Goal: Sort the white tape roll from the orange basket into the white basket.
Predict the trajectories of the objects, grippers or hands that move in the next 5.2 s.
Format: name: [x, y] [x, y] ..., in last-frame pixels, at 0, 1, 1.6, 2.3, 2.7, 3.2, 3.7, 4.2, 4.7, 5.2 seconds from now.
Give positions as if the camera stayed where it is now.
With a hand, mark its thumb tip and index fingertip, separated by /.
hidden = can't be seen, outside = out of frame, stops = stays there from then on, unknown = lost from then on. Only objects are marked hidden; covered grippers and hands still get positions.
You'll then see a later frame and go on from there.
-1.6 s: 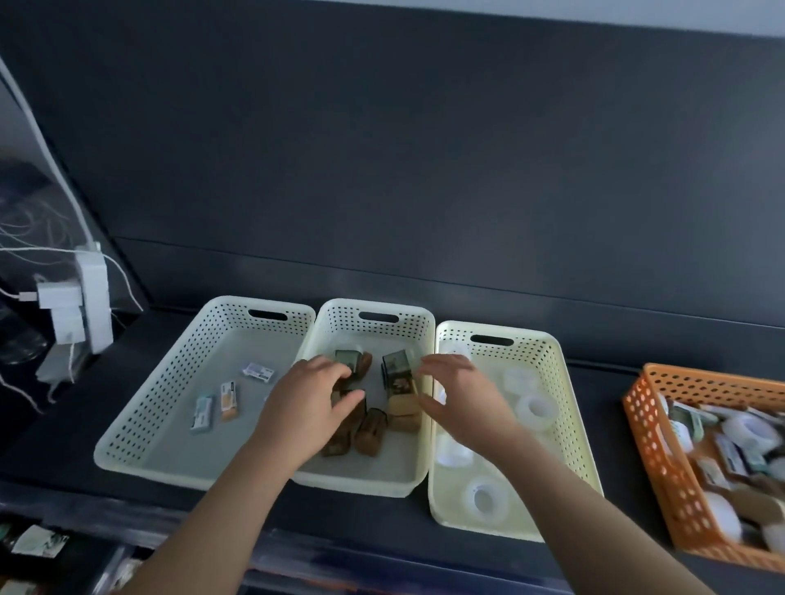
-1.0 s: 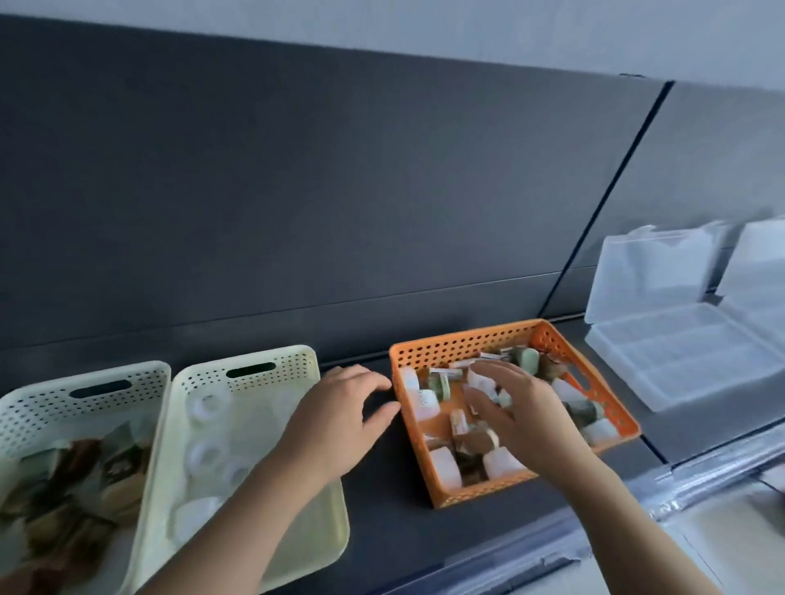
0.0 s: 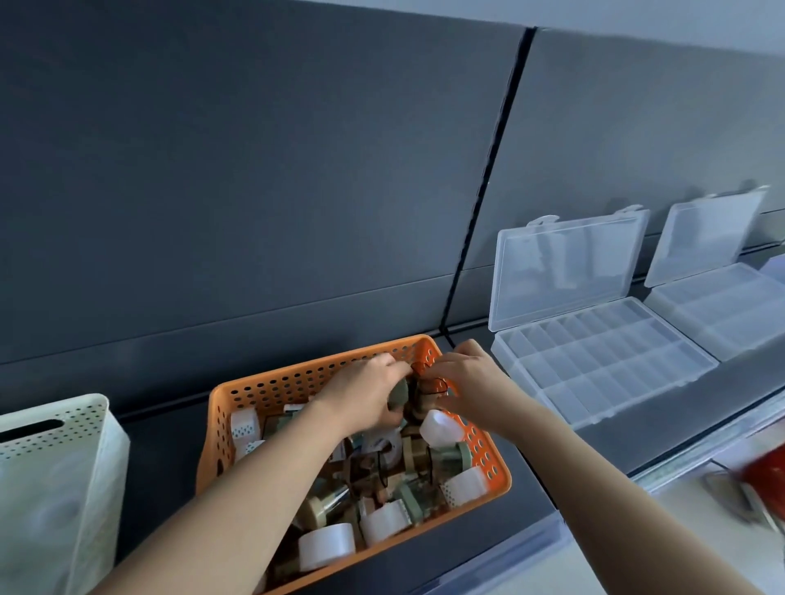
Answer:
green and brown pencil sharpeners: [397, 394] [369, 402] outside outside outside stops
brown pencil sharpener: [428, 391] [412, 388] [130, 414] outside outside stops
white tape roll: hidden hidden hidden hidden hidden hidden [330, 415] [302, 419] outside outside
white tape roll: hidden [382, 442] [382, 442] [382, 442] [382, 442] [382, 442] [382, 442] [372, 424] [121, 484] [48, 590]
left hand: [398, 408]/[407, 376] [369, 408]/[380, 382] outside outside outside outside [337, 422]/[345, 376] [312, 424]/[310, 372] outside outside
right hand: [424, 395]/[418, 377] [419, 397]/[410, 370] [144, 424]/[137, 389] outside outside [141, 514]/[168, 461] [388, 424]/[390, 425] [372, 413]/[360, 401] [133, 480]/[121, 451] [30, 563]/[38, 543]

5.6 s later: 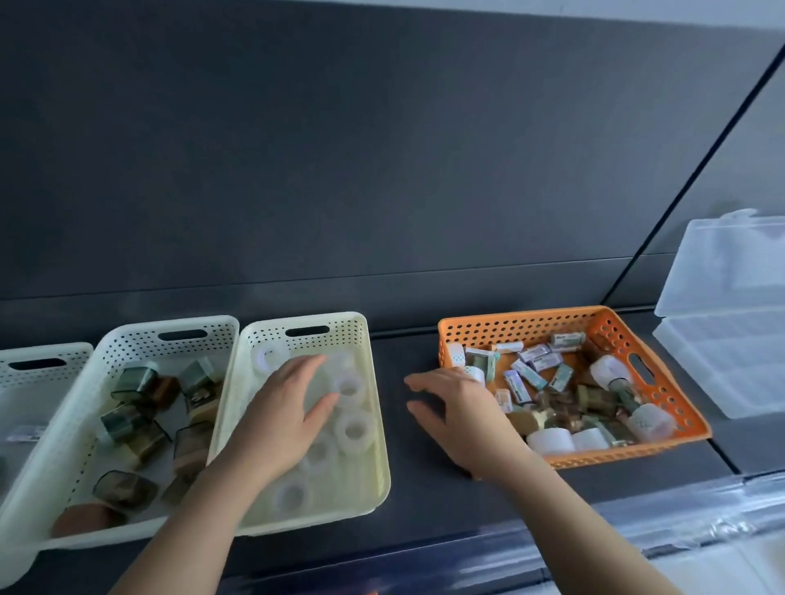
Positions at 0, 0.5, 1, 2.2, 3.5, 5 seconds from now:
tan-capped pencil sharpener: [529, 422] [529, 422] [522, 398] [131, 451] hidden hidden
smoky brown pencil sharpener: hidden [569, 406] [575, 406] [235, 389] hidden hidden
left hand: [335, 389]/[327, 348] [560, 396]/[533, 383] [539, 379]/[528, 375] [153, 466]/[120, 438] [366, 382]/[357, 374] [531, 399]/[513, 391]
right hand: [411, 399]/[404, 373] [579, 388]/[562, 373] [571, 410]/[550, 393] [235, 403]/[232, 373] [400, 376]/[400, 352] [530, 377]/[526, 367]

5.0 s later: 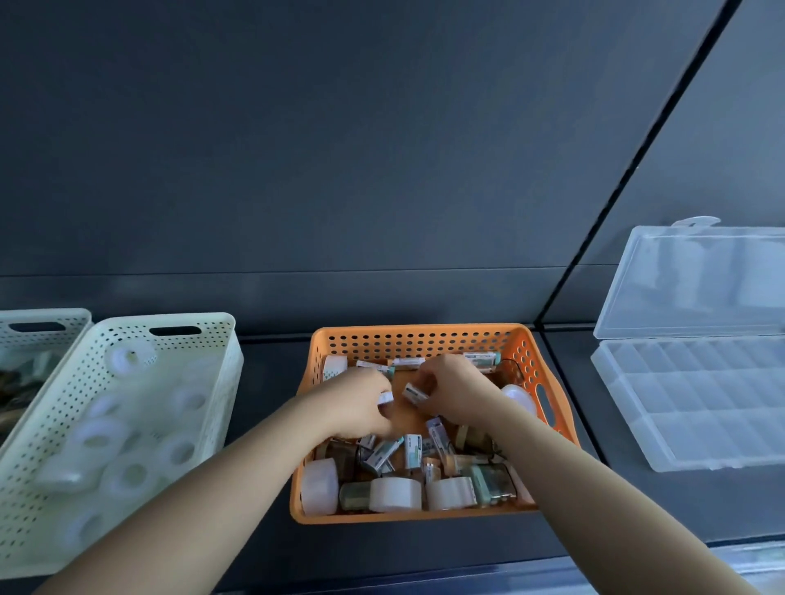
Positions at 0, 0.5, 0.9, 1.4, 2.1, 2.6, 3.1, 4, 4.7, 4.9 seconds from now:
bunch of small erasers: [384, 397] [382, 398] [369, 394] [317, 377] outside outside outside hidden hidden hidden
bunch of small erasers: [415, 394] [443, 396] [436, 403] [405, 362] outside outside outside hidden hidden hidden
white tape roll: [518, 400] [518, 400] [518, 400] [518, 400] [518, 400] [518, 400] [518, 400] [518, 400] [492, 405] [485, 406]
left hand: [398, 431]/[379, 419] [393, 415]/[376, 407] [394, 405]/[386, 391] [339, 377]/[340, 365] outside outside outside [235, 433]/[251, 411] [545, 489]/[546, 438] [534, 482]/[536, 444]
right hand: [418, 401]/[418, 388] [429, 419]/[425, 393] [423, 433]/[433, 405] [382, 371]/[392, 372] outside outside outside [306, 456]/[332, 416] [574, 462]/[564, 439] [577, 461]/[565, 439]

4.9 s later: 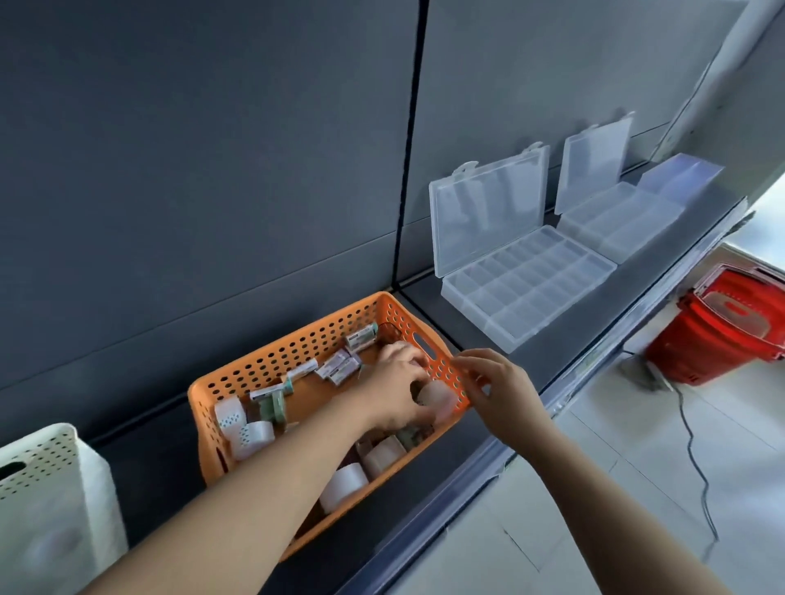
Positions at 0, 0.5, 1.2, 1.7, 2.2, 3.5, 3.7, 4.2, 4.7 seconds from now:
white tape roll: [382, 372] [368, 383] [332, 355] [332, 355] [332, 355] [309, 405] [305, 415] outside outside
white tape roll: hidden hidden hidden [350, 443] [350, 443] [356, 438] [322, 411] outside outside
white tape roll: hidden hidden [365, 389] [365, 389] [375, 381] [398, 380] [382, 376] [40, 586] outside
left hand: [440, 408]/[431, 379] [385, 397]/[385, 356] [391, 424]/[404, 418] [322, 395]/[326, 374] [336, 394]/[327, 367] [372, 444]/[347, 414] [335, 419]/[308, 393] outside outside
right hand: [461, 375]/[447, 364] [450, 383]/[440, 362] [450, 390]/[437, 372] [396, 373]/[384, 365] [363, 373]/[353, 376] [365, 368]/[364, 376] [354, 356]/[358, 372] [82, 517]/[96, 526] outside/[26, 576]

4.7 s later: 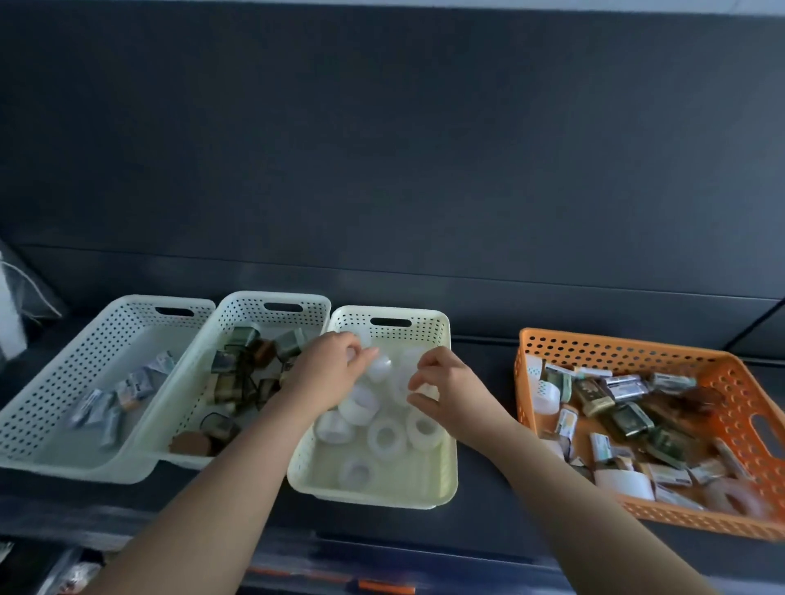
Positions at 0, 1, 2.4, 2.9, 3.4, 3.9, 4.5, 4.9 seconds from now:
yellow-capped pencil sharpener: [594, 396] [595, 403] [585, 376] [361, 361] [232, 414] hidden hidden hidden
green pencil sharpeners: [632, 420] [632, 420] [608, 401] [480, 351] [285, 354] [255, 374] [239, 383] [239, 383]
left hand: [375, 349]/[359, 357] [599, 410]/[597, 382] [591, 375]/[601, 352] [385, 368]/[362, 331] [246, 427]/[248, 400] [203, 383]/[209, 361] [438, 377]/[441, 356] [570, 415]/[564, 387]
right hand: [409, 398]/[411, 388] [661, 440]/[652, 416] [610, 410]/[590, 377] [476, 348]/[486, 357] [273, 359]/[291, 364] [257, 363]/[265, 360] [501, 387]/[503, 362] [631, 413]/[616, 396]

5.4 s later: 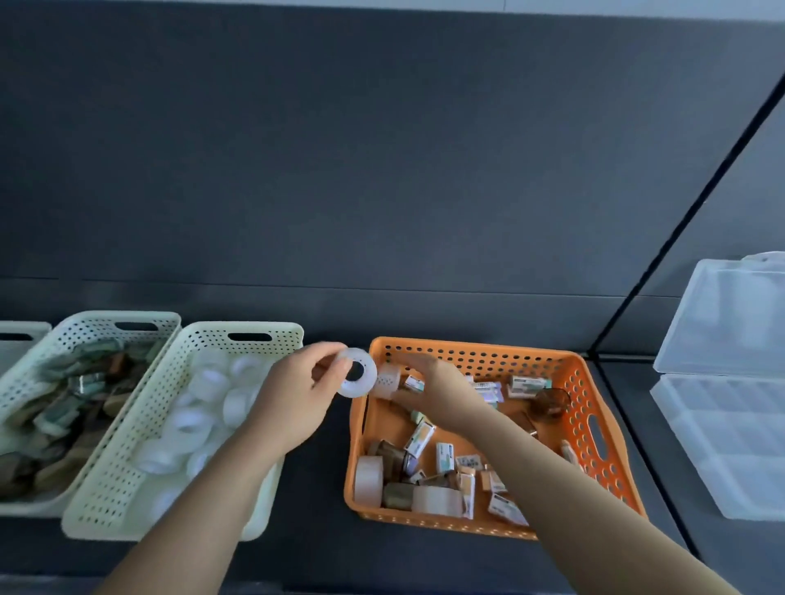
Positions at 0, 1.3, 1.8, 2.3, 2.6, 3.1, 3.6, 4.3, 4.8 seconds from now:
white tape roll: [355, 372] [214, 380] hidden hidden hidden hidden hidden hidden hidden
white tape roll: [386, 380] [239, 406] [239, 406] [239, 406] [239, 406] [239, 406] [239, 406] [239, 406] hidden
white tape roll: [368, 481] [368, 481] [364, 481] [423, 405] [431, 394] [443, 401] stops
white tape roll: [437, 501] hidden [436, 499] [487, 425] [495, 431] hidden hidden hidden [354, 440]
brown pencil sharpener: hidden hidden hidden [403, 430] [403, 430] [410, 425] [194, 410] [28, 429] hidden
brown pencil sharpener: hidden hidden hidden [447, 483] [447, 483] [446, 465] [324, 387] [89, 408] hidden
left hand: [346, 356]/[353, 347] [204, 384]/[204, 366] [381, 481]/[399, 452] [429, 407]/[428, 403] [419, 416]/[424, 392] [415, 442]/[424, 405] [195, 399]/[210, 399] [31, 452]/[25, 406] [33, 424]/[34, 398]
right hand: [391, 391]/[392, 352] [280, 407]/[284, 368] [425, 486]/[426, 487] [484, 420]/[494, 429] [478, 437]/[467, 421] [456, 480]/[440, 440] [327, 409]/[329, 367] [84, 421]/[103, 382] [85, 417]/[109, 367]

